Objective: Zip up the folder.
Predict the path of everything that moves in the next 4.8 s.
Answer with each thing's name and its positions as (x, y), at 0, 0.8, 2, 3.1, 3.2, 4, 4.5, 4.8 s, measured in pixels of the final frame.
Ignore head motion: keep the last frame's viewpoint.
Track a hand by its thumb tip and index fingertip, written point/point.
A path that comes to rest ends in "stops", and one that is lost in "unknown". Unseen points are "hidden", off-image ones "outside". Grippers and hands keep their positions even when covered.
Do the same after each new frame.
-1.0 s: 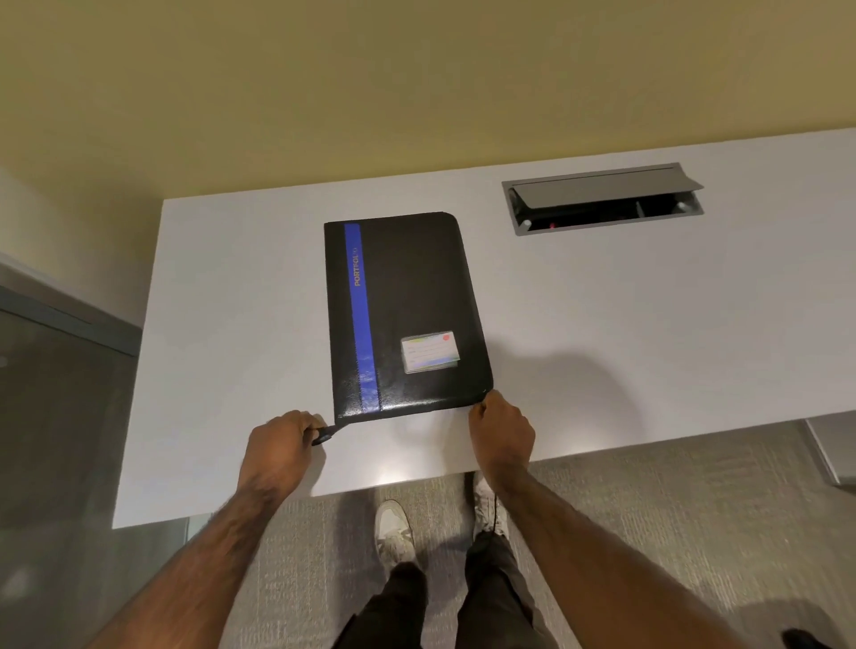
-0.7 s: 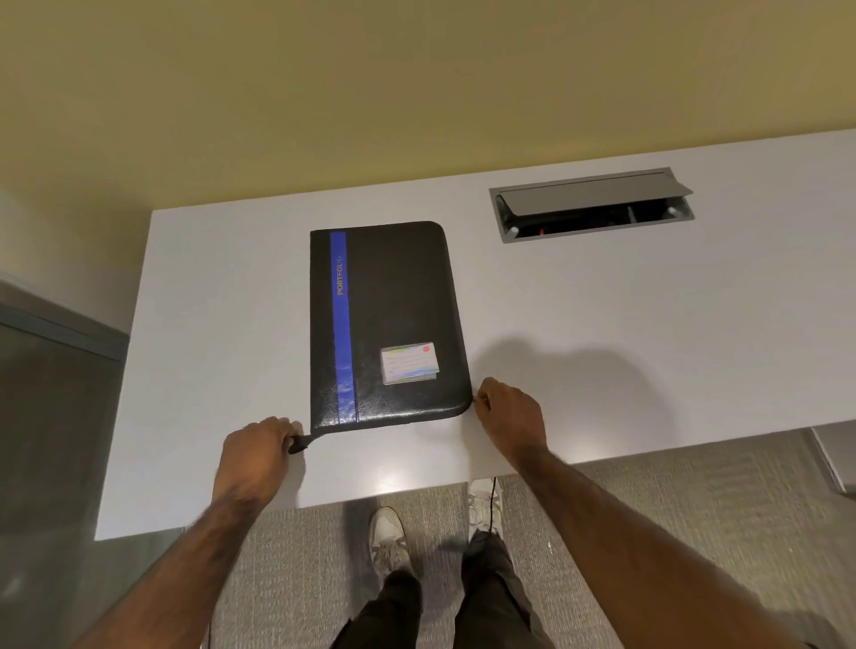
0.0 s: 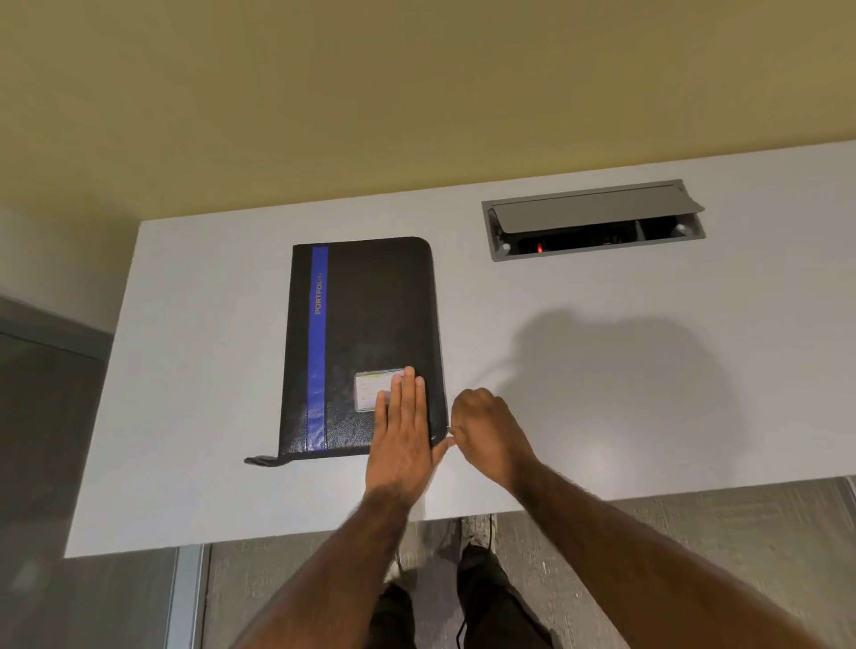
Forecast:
black zip folder with blue stripe: (362, 344) (364, 339) (382, 350) (379, 348) (378, 347) (381, 350) stops
left hand: (451, 431)/(412, 380) (436, 425)/(418, 395) (439, 335)/(437, 316) (445, 268)/(445, 244) (443, 261)/(439, 241) (417, 236)/(412, 235) (410, 240)/(401, 228) (372, 238)/(365, 229)
right hand: (454, 429)/(461, 424) (447, 349)/(454, 334) (442, 298)/(445, 297) (455, 288)/(444, 292) (447, 295)/(447, 298) (432, 251)/(430, 251) (425, 251)/(430, 257) unknown

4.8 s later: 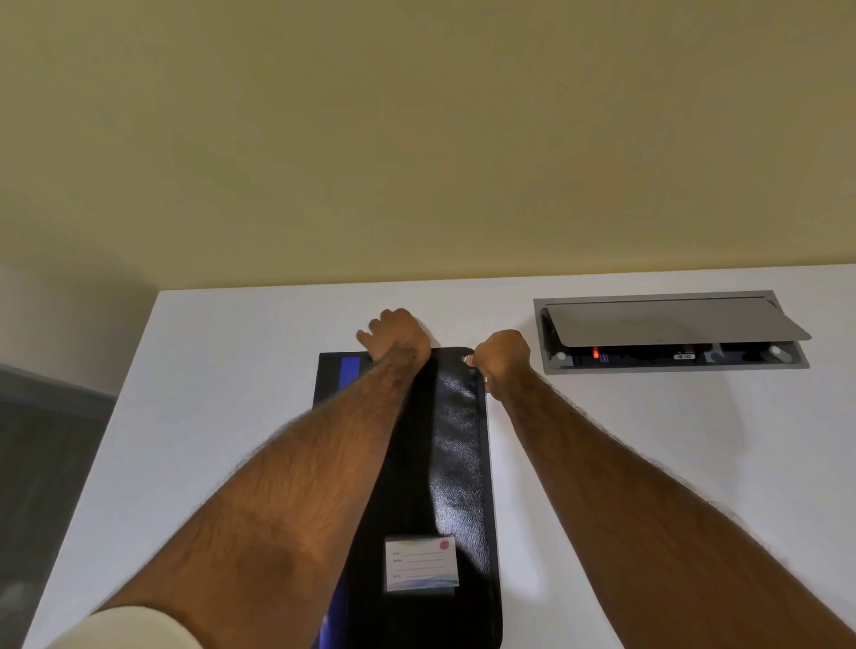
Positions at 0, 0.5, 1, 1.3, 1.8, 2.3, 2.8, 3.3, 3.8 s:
black zip folder with blue stripe: (401, 478) (401, 478) (399, 485) (401, 488) (401, 487) (417, 413) (424, 395) stops
left hand: (405, 336)/(398, 322) (320, 345)/(306, 340) (324, 403)/(320, 400) (319, 500)/(316, 485) (324, 502)/(320, 481) (346, 420)/(338, 404) (350, 408)/(346, 395) (347, 405)/(353, 391) (392, 433)/(353, 396)

